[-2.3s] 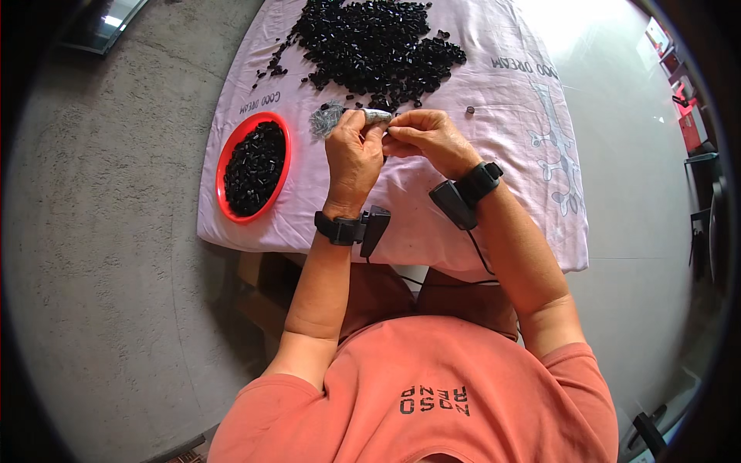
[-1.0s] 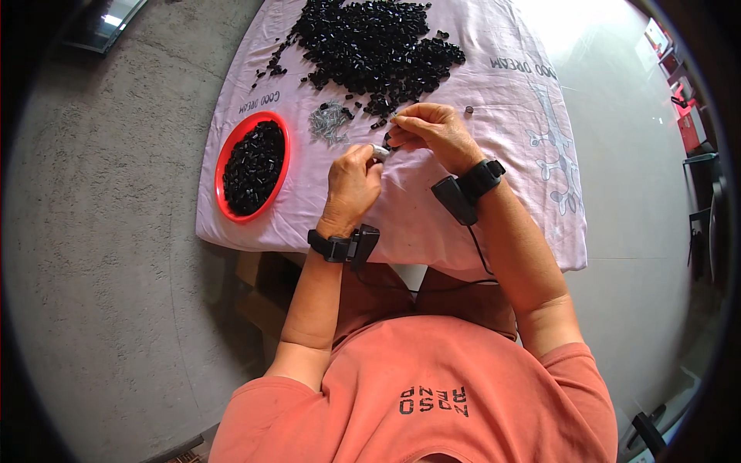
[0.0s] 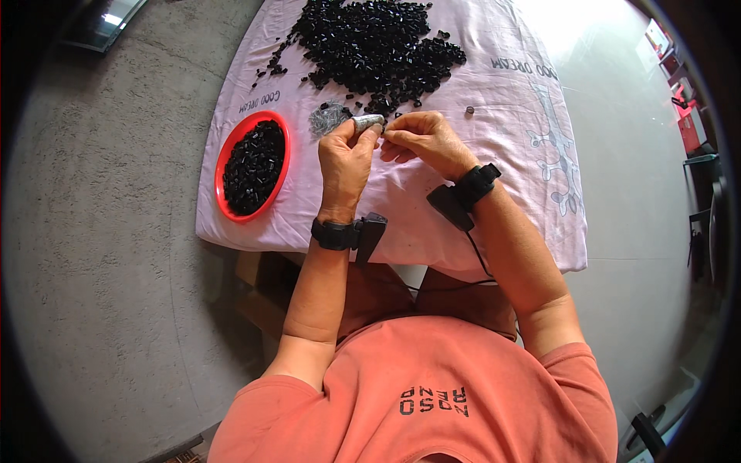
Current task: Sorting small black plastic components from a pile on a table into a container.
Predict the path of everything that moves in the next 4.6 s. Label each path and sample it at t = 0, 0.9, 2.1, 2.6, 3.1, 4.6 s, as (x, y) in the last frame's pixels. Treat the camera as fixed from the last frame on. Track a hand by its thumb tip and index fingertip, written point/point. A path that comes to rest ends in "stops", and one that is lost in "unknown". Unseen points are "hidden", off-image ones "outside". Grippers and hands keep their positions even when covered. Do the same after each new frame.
left hand: (377, 127)/(378, 125) (376, 125)/(377, 124) (376, 125)/(377, 126) (382, 126)/(384, 125) (385, 140)/(385, 127) (380, 139)/(373, 127)
right hand: (388, 131)/(383, 137) (389, 130)/(383, 131) (389, 131)/(385, 130) (391, 130)/(388, 124) (394, 131)/(389, 112) (413, 109)/(402, 101)

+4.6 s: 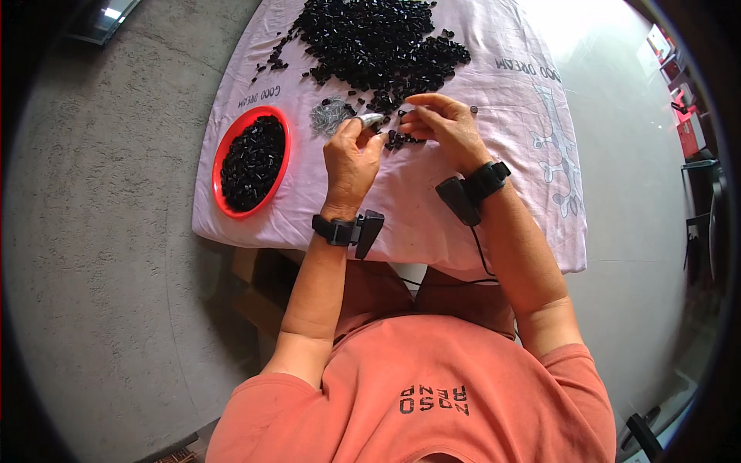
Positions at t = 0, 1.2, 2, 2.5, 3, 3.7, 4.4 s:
small black plastic clip part: (377, 127) (374, 143) (374, 145) (295, 150) hidden hidden hidden
left hand: (382, 136)/(376, 124) (380, 151)/(376, 142) (379, 152)/(376, 141) (301, 156)/(295, 144) (311, 149)/(308, 147) (348, 145)/(343, 141) (355, 134)/(356, 132)
right hand: (417, 107)/(405, 99) (430, 108)/(426, 102) (414, 122)/(411, 115) (422, 115)/(416, 107) (427, 109)/(420, 101) (418, 109)/(411, 104) (413, 117)/(402, 112)

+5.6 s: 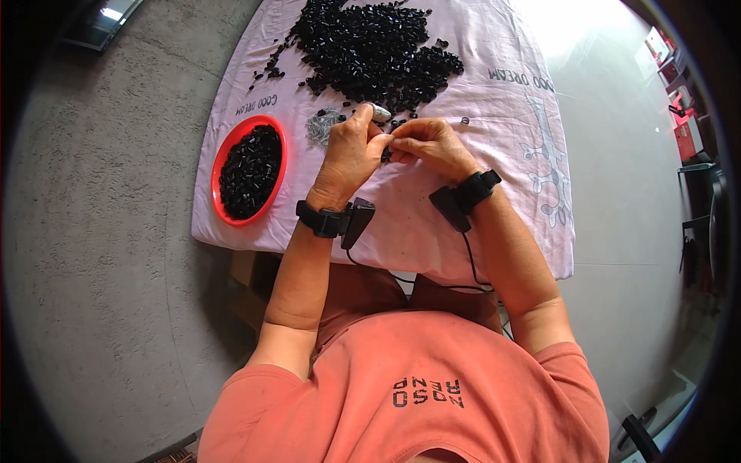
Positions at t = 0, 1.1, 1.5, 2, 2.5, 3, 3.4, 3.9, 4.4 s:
small black plastic clip part: (391, 140) (390, 136) (390, 132) (394, 125) (408, 114) (405, 117) (403, 120) (393, 133) (389, 135)
left hand: (385, 135)/(380, 122) (383, 133)/(382, 132) (373, 151)/(372, 148) (381, 169)/(371, 163) (374, 136)/(376, 132) (379, 152)/(377, 143) (376, 148)/(377, 140) (379, 142)/(383, 125) (382, 133)/(386, 116)
right hand: (393, 140)/(388, 142) (395, 136)/(390, 139) (397, 130)/(392, 134) (402, 125)/(396, 128) (413, 113)/(407, 115) unknown

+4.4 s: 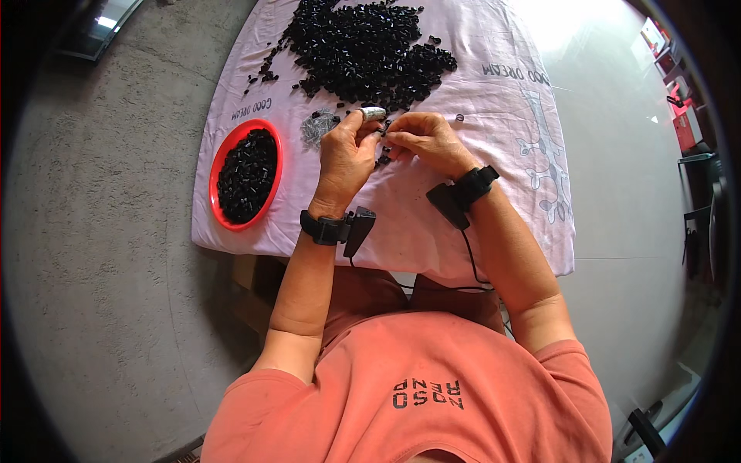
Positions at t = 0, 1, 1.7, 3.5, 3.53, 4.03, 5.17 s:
small black plastic clip part: (383, 134) (383, 131) (381, 130) (382, 127) (382, 127) (380, 127) (386, 120)
left hand: (376, 133)/(380, 116) (375, 130)/(377, 115) (373, 128)/(374, 114) (372, 120)/(370, 110) (371, 120)/(369, 109) (372, 118)/(372, 109) (382, 124)/(380, 111)
right hand: (389, 135)/(386, 136) (391, 131)/(384, 129) (389, 129)/(384, 127) (390, 129)/(383, 119) (390, 129)/(383, 119) (388, 130)/(382, 121) (395, 122)/(388, 108)

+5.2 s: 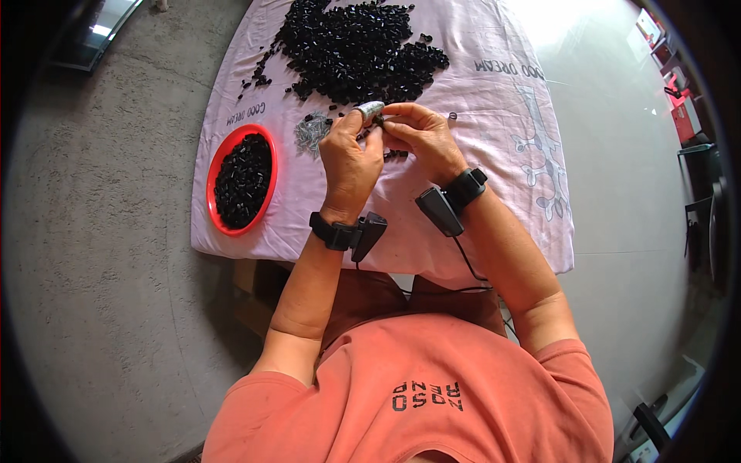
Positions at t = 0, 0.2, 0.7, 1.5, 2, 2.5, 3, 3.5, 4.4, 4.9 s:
small black plastic clip part: (379, 120) (379, 121) (382, 121) (381, 121) (380, 125) (368, 123) (257, 166) hidden hidden hidden
small black plastic clip part: (376, 120) (378, 121) (381, 121) (379, 121) (379, 125) (367, 123) (256, 166) hidden hidden hidden
left hand: (375, 125)/(372, 112) (379, 131)/(377, 112) (384, 135)/(383, 115) (382, 136)/(379, 127) (380, 131)/(381, 126) (367, 130)/(363, 125) (266, 163)/(258, 169) (295, 148)/(292, 146) (378, 126)/(375, 122) (376, 128)/(373, 123)
right hand: (388, 123)/(381, 109) (390, 121)/(382, 108) (389, 123)/(380, 109) (390, 117)/(375, 113) (389, 118)/(376, 119) (395, 113)/(382, 111) (405, 106)/(398, 101) (413, 103)/(406, 99) (405, 111)/(399, 107) (415, 103)/(407, 100)

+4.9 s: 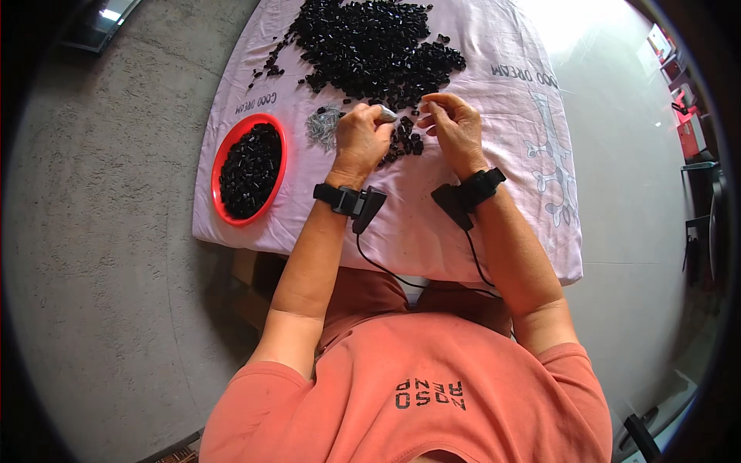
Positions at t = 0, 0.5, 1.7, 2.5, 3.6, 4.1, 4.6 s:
small black plastic clip part: hidden (384, 129) (394, 139) (402, 125) (390, 139) (387, 141) (384, 146)
left hand: (389, 125)/(387, 119) (379, 132)/(373, 127) (387, 144)/(388, 136) (332, 158)/(331, 153) (349, 156)/(346, 152) (372, 142)/(371, 134) (378, 142)/(380, 131)
right hand: (431, 103)/(422, 99) (422, 108)/(414, 104) (398, 137)/(395, 135) (405, 127)/(400, 124) (395, 140)/(388, 139) (391, 143)/(384, 142) (389, 147)/(384, 145)

